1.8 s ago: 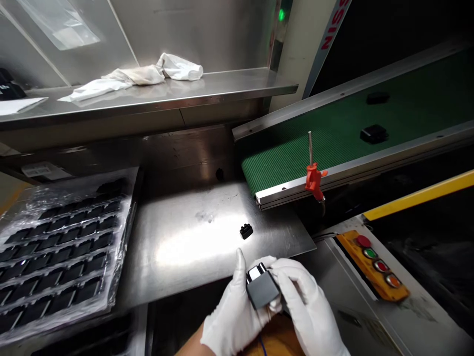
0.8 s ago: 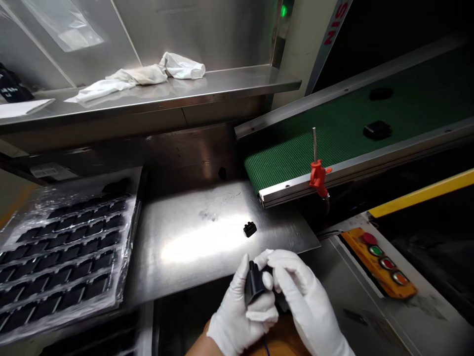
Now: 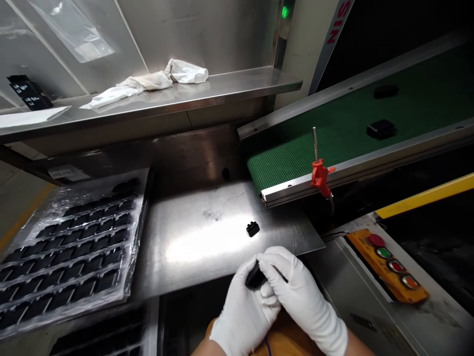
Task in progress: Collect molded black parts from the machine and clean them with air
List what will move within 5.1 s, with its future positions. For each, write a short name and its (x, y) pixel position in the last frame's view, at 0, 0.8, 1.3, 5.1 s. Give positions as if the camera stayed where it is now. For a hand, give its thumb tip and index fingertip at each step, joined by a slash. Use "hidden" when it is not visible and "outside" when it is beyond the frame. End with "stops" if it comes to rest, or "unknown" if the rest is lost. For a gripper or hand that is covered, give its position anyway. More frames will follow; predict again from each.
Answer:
black molded plastic housing: (256, 276) (241, 296) (247, 313) hidden
orange air blow gun: (320, 175) (338, 204) (300, 311) hidden
left hand: (257, 259)/(264, 272) (240, 281)/(237, 284) (246, 301)/(241, 302) unknown
right hand: (261, 267)/(254, 272) (318, 217)/(306, 202) (323, 316)/(312, 309) (281, 281)/(277, 274)

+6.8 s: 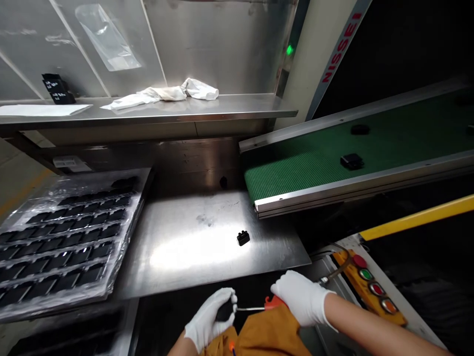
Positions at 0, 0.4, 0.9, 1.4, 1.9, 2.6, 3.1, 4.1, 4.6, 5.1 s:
black molded plastic housing: (225, 311) (224, 287) (219, 309) (212, 305) (224, 302) (218, 314) (222, 314) (223, 306) (219, 288) (232, 282)
orange air blow gun: (275, 305) (294, 240) (313, 185) (297, 195) (298, 195) (280, 306) (282, 304) (313, 193) (307, 196) (307, 196)
left hand: (232, 291)/(230, 289) (235, 304)/(228, 260) (220, 355)/(218, 265) (209, 330)/(212, 261) (227, 318)/(227, 261) (229, 330)/(226, 308) (227, 331)/(231, 309) (202, 262)/(234, 266) (200, 261)/(221, 259) (222, 273)/(226, 255)
right hand: (282, 321)/(284, 303) (288, 241)/(279, 223) (304, 191)/(306, 186) (287, 205)/(300, 196) (297, 204)/(302, 197) (293, 311)/(291, 310) (299, 306)/(293, 306) (299, 206)/(316, 186) (271, 265)/(265, 251) (241, 283)/(250, 298)

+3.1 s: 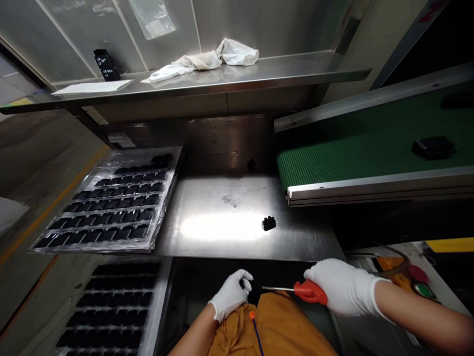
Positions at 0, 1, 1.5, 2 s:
black molded plastic housing: (243, 284) (250, 281) (247, 263) (260, 261)
orange air blow gun: (310, 292) (373, 181) stops
left hand: (246, 298)/(251, 282) (231, 237)/(263, 246) (229, 236)/(249, 237) (252, 251)/(255, 235)
right hand: (328, 299)/(320, 296) (345, 196)/(376, 174) (307, 253)/(303, 238) (270, 264)/(278, 279)

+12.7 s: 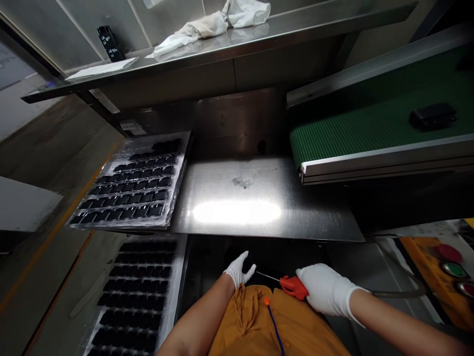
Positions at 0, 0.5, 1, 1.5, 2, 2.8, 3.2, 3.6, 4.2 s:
black molded plastic housing: (247, 265) (255, 265) (250, 265) (253, 268) (239, 260) (246, 257) (253, 260) (251, 258) (263, 251)
orange air blow gun: hidden (297, 280) (298, 274) (301, 277) (299, 276) (294, 278) (298, 275) (299, 276) (337, 202)
left hand: (243, 249)/(245, 250) (257, 275)/(256, 261) (253, 282)/(252, 261) (254, 283)/(259, 260) (242, 251)/(240, 248) (248, 243)/(246, 250) (257, 268)/(255, 249) (254, 266)/(258, 250) (271, 240)/(271, 233)

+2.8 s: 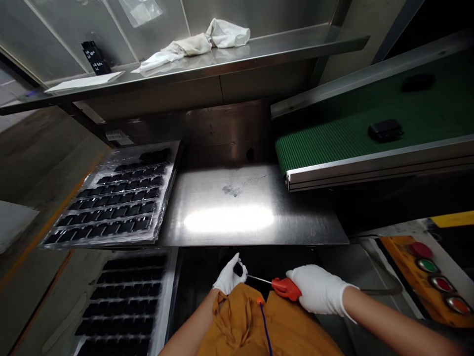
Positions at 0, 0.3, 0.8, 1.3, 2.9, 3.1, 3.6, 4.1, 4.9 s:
black molded plastic housing: (238, 269) (246, 271) (244, 269) (254, 263) (243, 207) (241, 207) (240, 204) (225, 205) (208, 206)
orange air blow gun: (286, 288) (290, 284) (291, 286) (318, 210) (341, 160) stops
left hand: (240, 253)/(238, 261) (250, 280)/(247, 259) (247, 277)/(250, 261) (261, 250)/(262, 243) (223, 194)/(247, 195) (222, 198)/(247, 197) (225, 197)/(240, 202) (218, 206)/(240, 202) (198, 197)/(223, 193)
right hand: (305, 300)/(297, 294) (310, 296)/(302, 291) (314, 299)/(303, 294) (325, 215)/(310, 196) (247, 203)/(242, 223) (245, 205)/(241, 228) (241, 206)/(240, 221) (242, 213)/(233, 205) (222, 213)/(215, 200)

